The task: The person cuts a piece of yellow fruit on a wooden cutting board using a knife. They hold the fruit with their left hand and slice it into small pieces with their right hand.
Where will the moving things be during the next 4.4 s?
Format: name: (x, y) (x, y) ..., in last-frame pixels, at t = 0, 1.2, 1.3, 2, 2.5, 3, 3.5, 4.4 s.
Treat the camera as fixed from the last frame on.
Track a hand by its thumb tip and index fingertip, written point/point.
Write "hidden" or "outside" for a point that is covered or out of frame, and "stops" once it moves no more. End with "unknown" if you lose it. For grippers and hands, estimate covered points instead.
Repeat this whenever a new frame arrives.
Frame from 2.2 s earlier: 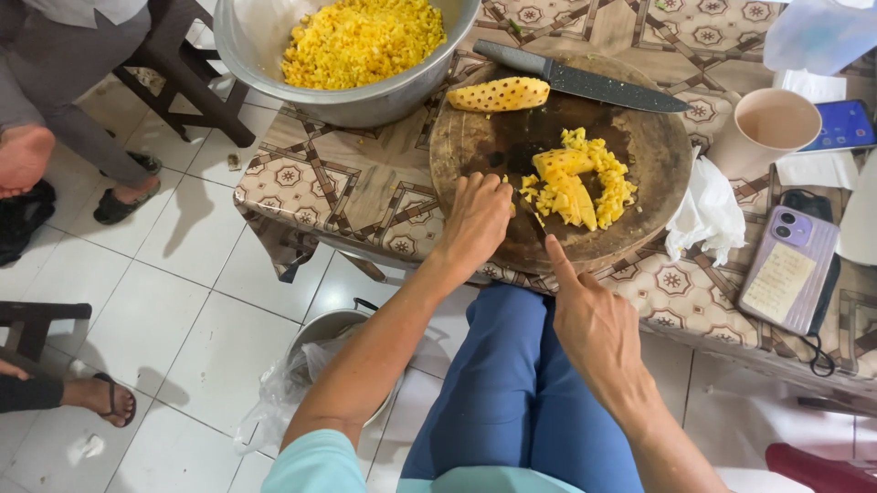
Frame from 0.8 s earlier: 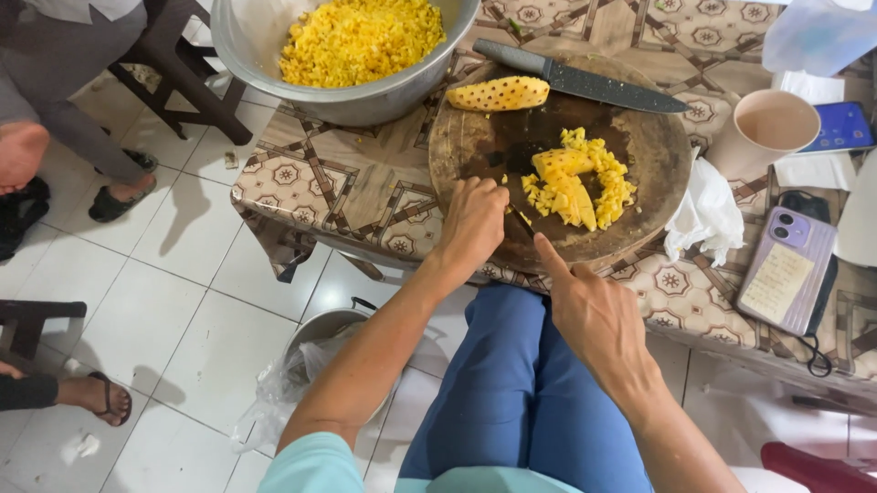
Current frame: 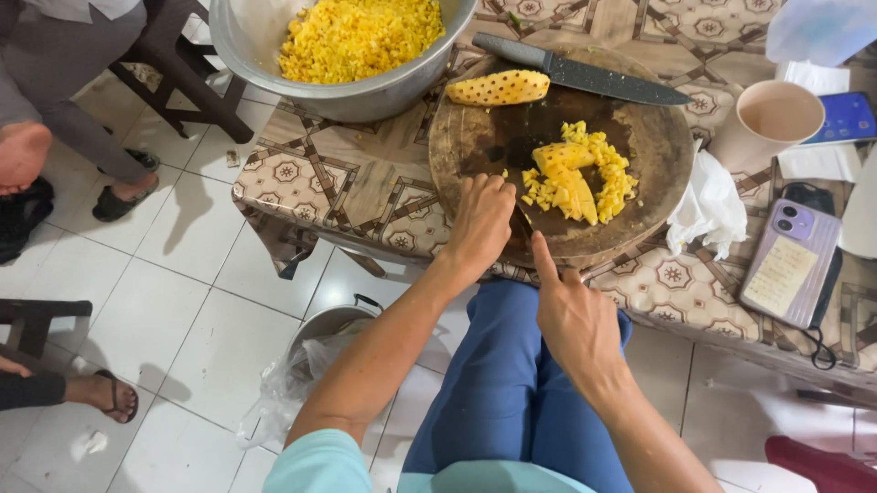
left hand: (500, 219)/(506, 208) (549, 203)/(550, 198) (546, 191)/(551, 187) (504, 205)/(503, 201) (497, 218)/(502, 212) (498, 219)/(503, 212) (505, 207)/(500, 195) (491, 204)/(492, 211)
right hand: (559, 291)/(538, 236) (554, 278)/(535, 233) (561, 280)/(540, 236) (565, 296)/(550, 238) (556, 286)/(537, 231) (544, 288)/(528, 232) (565, 274)/(545, 222) (570, 276)/(547, 229)

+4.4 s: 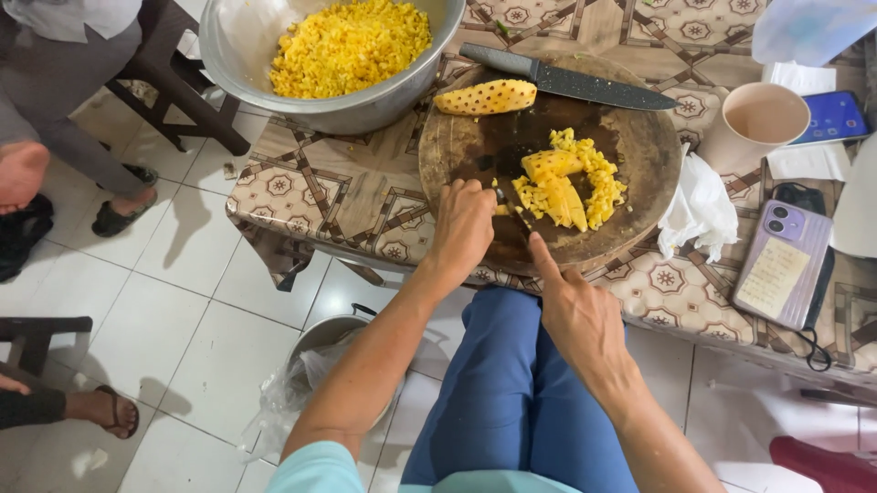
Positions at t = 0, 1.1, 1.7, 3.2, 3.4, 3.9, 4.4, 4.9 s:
small kitchen knife: (525, 223) (523, 227) (521, 223) (525, 230) (549, 218) (509, 220) (543, 218) (541, 217)
narrow pineapple slice: hidden hidden hidden (558, 192) (530, 184) (493, 167) (498, 201) (508, 191)
left hand: (483, 214)/(484, 222) (495, 214)/(495, 217) (490, 226)/(495, 211) (542, 196)/(544, 191) (538, 199)/(538, 184) (492, 176)/(481, 164) (498, 206)/(496, 206) (507, 201)/(505, 189)
right hand: (561, 287)/(538, 240) (554, 282)/(532, 238) (552, 278)/(531, 236) (549, 283)/(528, 239) (577, 273)/(559, 228) (539, 287)/(518, 238) (568, 274)/(553, 232) (566, 272)/(552, 230)

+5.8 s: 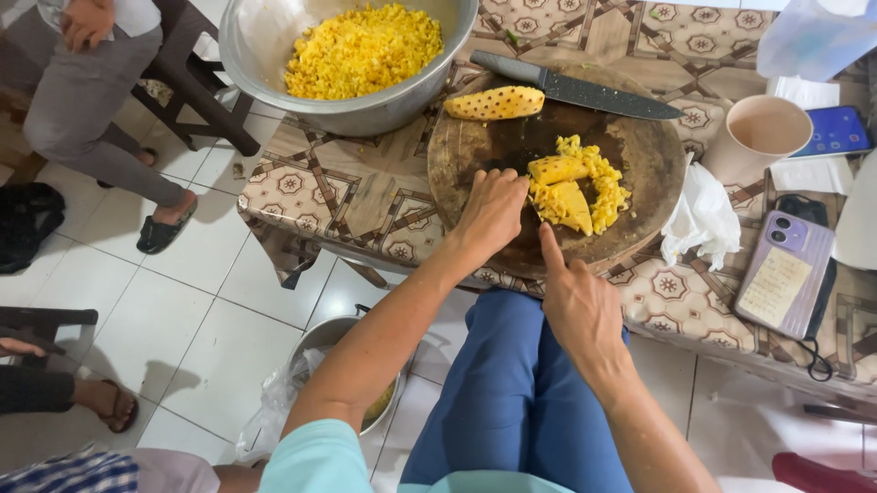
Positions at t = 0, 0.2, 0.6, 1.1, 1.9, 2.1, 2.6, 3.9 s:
narrow pineapple slice: (523, 200) (523, 198) hidden hidden (512, 206) (517, 213) (518, 218) (528, 213)
left hand: (513, 205)/(521, 193) (509, 206)/(515, 192) (506, 208)/(517, 193) (511, 210)/(514, 198) (492, 239)/(506, 208) (504, 240)/(517, 208) (510, 236)/(510, 217) (530, 231)/(525, 210)
right hand: (566, 275)/(549, 227) (574, 269)/(559, 227) (565, 267)/(546, 223) (557, 268)/(537, 220) (564, 267)/(559, 222) (566, 262)/(559, 233) (551, 286)/(541, 246) (573, 260)/(569, 208)

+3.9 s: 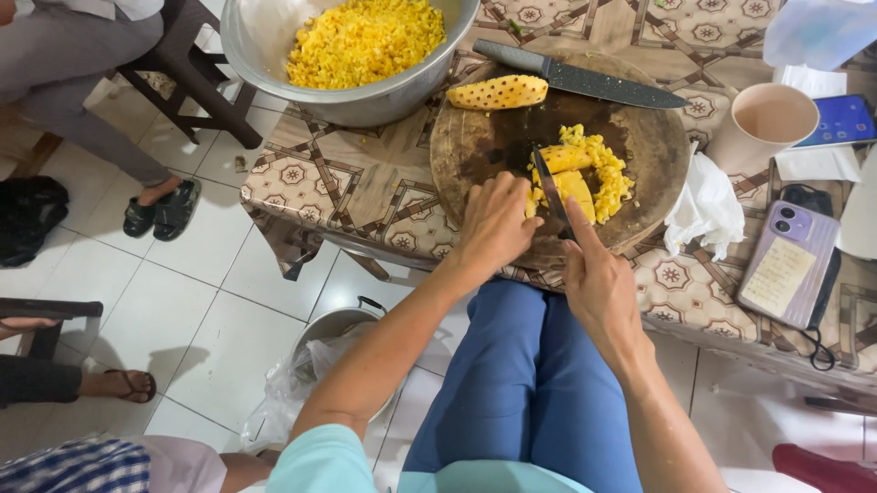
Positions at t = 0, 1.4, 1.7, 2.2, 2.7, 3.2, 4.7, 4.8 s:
small kitchen knife: (556, 208) (545, 212) (546, 213) (544, 208) (539, 206) stops
narrow pineapple slice: (530, 205) (519, 196) (524, 196) (525, 196) (524, 196) (520, 198) stops
left hand: (532, 224)/(527, 202) (514, 205)/(513, 192) (518, 205)/(519, 193) (517, 203)/(518, 195) (516, 204)/(517, 196) (508, 207)/(514, 196) stops
right hand: (576, 252)/(572, 200) (569, 269)/(552, 226) (571, 273)/(556, 225) (562, 259)/(551, 218) (561, 258)/(546, 217) (556, 264)/(540, 214) (561, 244)/(554, 204) (557, 258)/(547, 209)

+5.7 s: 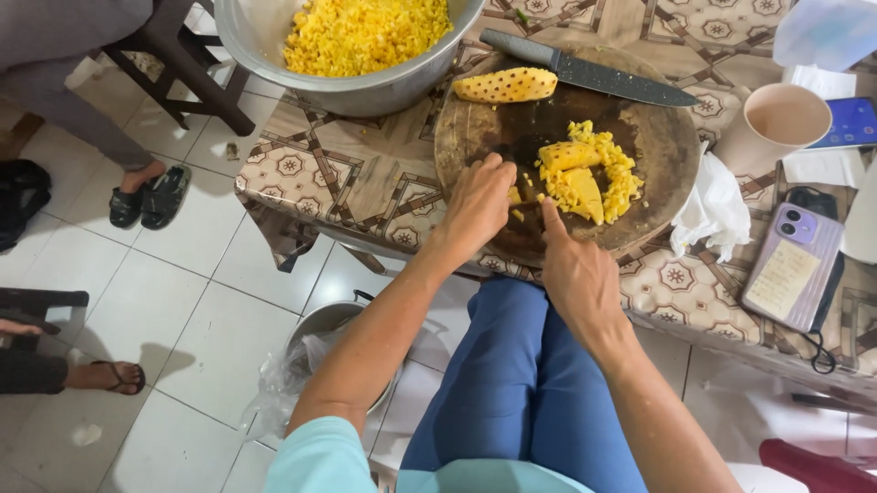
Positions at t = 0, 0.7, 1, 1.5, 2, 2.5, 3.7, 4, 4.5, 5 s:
small kitchen knife: (537, 200) (543, 196) (545, 201) (541, 200) (539, 202) (538, 204) (548, 213) (565, 197) (552, 196) (546, 194)
pineapple wedge: (585, 192) (585, 192) (585, 192) (585, 192) (585, 192) (585, 192) (590, 195) (569, 175) (526, 189) (528, 195)
left hand: (503, 203)/(504, 194) (510, 206)/(513, 195) (512, 204)/(514, 196) (511, 198)/(511, 202) (508, 197)/(508, 204) (506, 204)/(515, 197) (562, 174)/(573, 178) (547, 164)/(547, 166) (513, 180)/(512, 182) (518, 183)/(516, 185)
right hand: (554, 240)/(552, 201) (561, 242)/(554, 204) (570, 255)/(556, 211) (567, 254)/(555, 209) (566, 251)/(552, 207) (559, 249)/(550, 211) (575, 256)/(560, 213) (587, 246)/(578, 204) (580, 246)/(570, 202) (573, 240)/(558, 199)

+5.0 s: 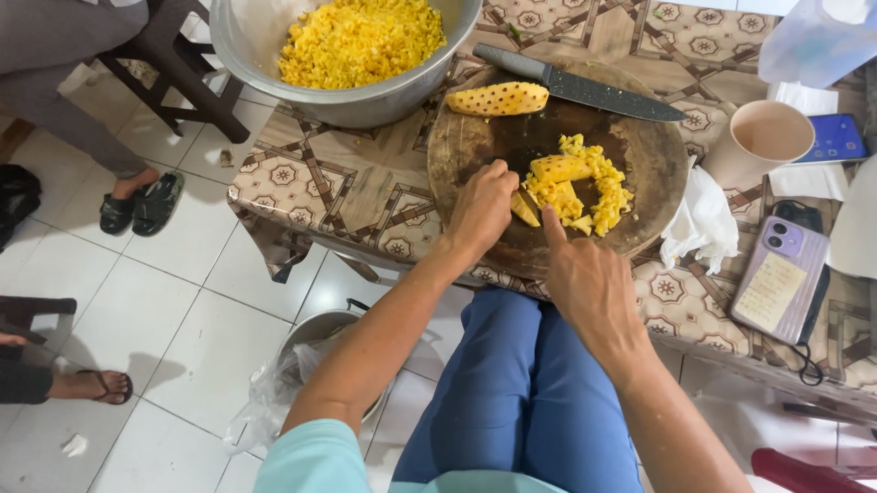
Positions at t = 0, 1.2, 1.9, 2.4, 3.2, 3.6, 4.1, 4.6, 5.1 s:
small kitchen knife: (540, 208) (540, 214) (526, 212) (526, 211) (530, 222) (525, 223) (521, 221) stops
left hand: (513, 195)/(511, 197) (508, 191)/(498, 202) (504, 207)/(506, 198) (495, 203)/(496, 203) (499, 209)/(501, 207) (503, 214)/(509, 201) (500, 224)/(508, 201) (495, 228)/(504, 207) (497, 229)/(498, 209)
right hand: (566, 254)/(552, 212) (564, 258)/(556, 221) (551, 271)/(539, 220) (549, 268)/(539, 219) (559, 279)/(540, 233) (555, 289)/(535, 237) (549, 288)/(530, 234) (550, 281)/(526, 231) (550, 279)/(527, 229)

